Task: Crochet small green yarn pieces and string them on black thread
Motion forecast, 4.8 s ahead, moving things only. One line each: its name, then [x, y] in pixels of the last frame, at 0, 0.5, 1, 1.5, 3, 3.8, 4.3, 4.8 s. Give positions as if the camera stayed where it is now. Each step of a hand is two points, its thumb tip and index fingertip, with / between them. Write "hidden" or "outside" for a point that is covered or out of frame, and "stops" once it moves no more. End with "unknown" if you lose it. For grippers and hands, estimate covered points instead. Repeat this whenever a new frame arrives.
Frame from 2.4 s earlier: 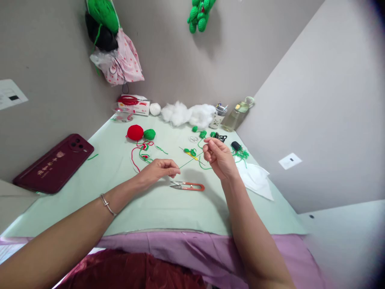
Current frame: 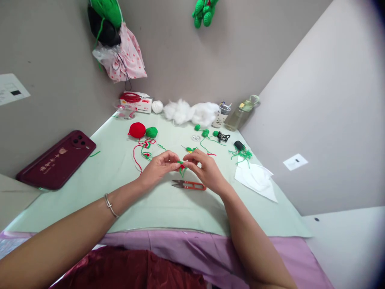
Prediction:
needle threaded with green yarn: [182, 172] [183, 172] [183, 170] [185, 165] stops
left hand: [181, 164]/[178, 162] [180, 163]/[176, 162] [181, 165]/[178, 161] [181, 164]/[182, 161] [182, 163]/[180, 162] [182, 165]/[182, 164] [183, 168]/[184, 168] [183, 165]/[185, 167]
right hand: [184, 164]/[183, 163] [181, 166]/[183, 166] [184, 164]/[181, 166] [187, 161]/[183, 164] [187, 160]/[183, 162] [191, 159]/[186, 162] [189, 162]/[184, 166] [187, 161]/[181, 161]

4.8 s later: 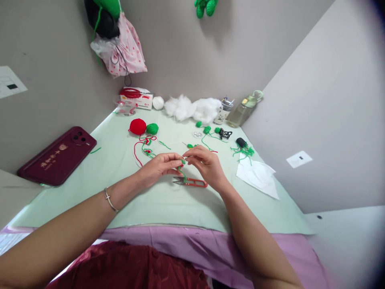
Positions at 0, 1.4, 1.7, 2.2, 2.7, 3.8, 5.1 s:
small green and red crochet piece: [182, 163] [175, 161] [179, 159] [174, 152] [174, 152] [180, 157] [179, 160]
left hand: [184, 162]/[186, 164] [180, 159]/[178, 161] [182, 159]/[180, 160] [176, 152]/[175, 152] [176, 152]/[172, 148] [180, 159]/[179, 158] [182, 158]/[182, 157]
right hand: [189, 157]/[183, 157] [172, 175]/[163, 176] [185, 154]/[186, 159] [192, 152]/[192, 157] [194, 150]/[189, 148] [182, 158]/[183, 156] [193, 152]/[188, 143]

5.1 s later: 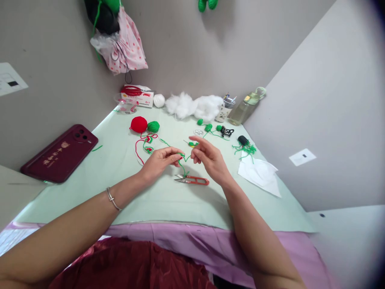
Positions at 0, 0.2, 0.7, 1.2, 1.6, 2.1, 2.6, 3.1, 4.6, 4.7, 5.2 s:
small green and red crochet piece: [180, 157] [180, 157] [181, 158] [181, 159] [182, 158] [182, 162] [181, 168] [184, 163] stops
needle threaded with green yarn: [190, 154] [191, 155] [188, 156] [186, 158] [184, 157] [184, 158] [199, 151] [191, 160] [193, 164] stops
left hand: [183, 155]/[184, 155] [183, 156]/[183, 157] [182, 156]/[183, 157] [184, 159]/[184, 159] [184, 157]/[185, 158] [186, 160]/[184, 162] [187, 166]/[186, 167] [185, 163]/[186, 162] stops
right hand: [195, 150]/[189, 141] [194, 151]/[192, 151] [193, 154]/[189, 155] [190, 156]/[185, 158] [187, 157]/[183, 156] [187, 156]/[185, 157] [210, 138]/[209, 142] [197, 155]/[192, 158] [198, 158]/[193, 161] stops

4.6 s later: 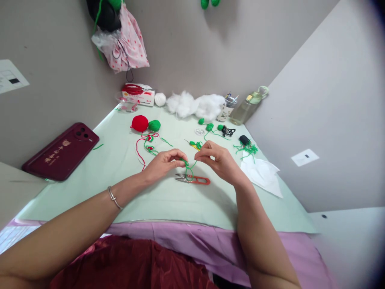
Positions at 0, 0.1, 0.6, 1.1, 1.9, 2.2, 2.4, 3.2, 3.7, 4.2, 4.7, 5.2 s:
needle threaded with green yarn: [194, 163] [194, 163] [196, 161] [195, 163] [193, 164] [186, 163] [190, 161] [203, 153] [195, 158] stops
right hand: [199, 157]/[195, 160] [199, 157]/[194, 161] [200, 157]/[195, 160] [198, 158]/[193, 162] [196, 159]/[192, 163] [188, 161]/[182, 161] [187, 162]/[183, 165] [212, 138]/[212, 140] [198, 155]/[197, 158] stops

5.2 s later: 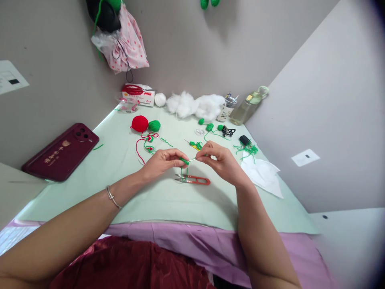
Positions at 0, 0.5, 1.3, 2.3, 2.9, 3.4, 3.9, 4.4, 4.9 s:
needle threaded with green yarn: [192, 159] [192, 161] [191, 160] [192, 161] [193, 161] [192, 163] [191, 162] [187, 159] [184, 160]
right hand: [199, 157]/[196, 160] [197, 159]/[194, 162] [197, 158]/[191, 160] [200, 159]/[192, 160] [200, 159]/[193, 160] [199, 160]/[192, 163] [196, 161]/[191, 162] [190, 159]/[184, 159] [185, 162]/[180, 164]

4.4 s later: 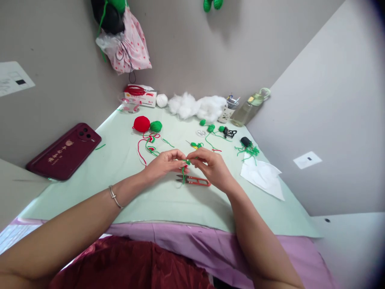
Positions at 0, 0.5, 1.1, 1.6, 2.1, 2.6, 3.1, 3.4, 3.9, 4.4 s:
needle threaded with green yarn: [188, 160] [185, 161] [193, 157] [195, 161] [207, 150] [196, 162] stops
right hand: [191, 160]/[185, 160] [186, 163]/[181, 165] [193, 151]/[193, 154] [196, 152]/[196, 155] [211, 145]/[210, 147] [199, 159]/[197, 162] stops

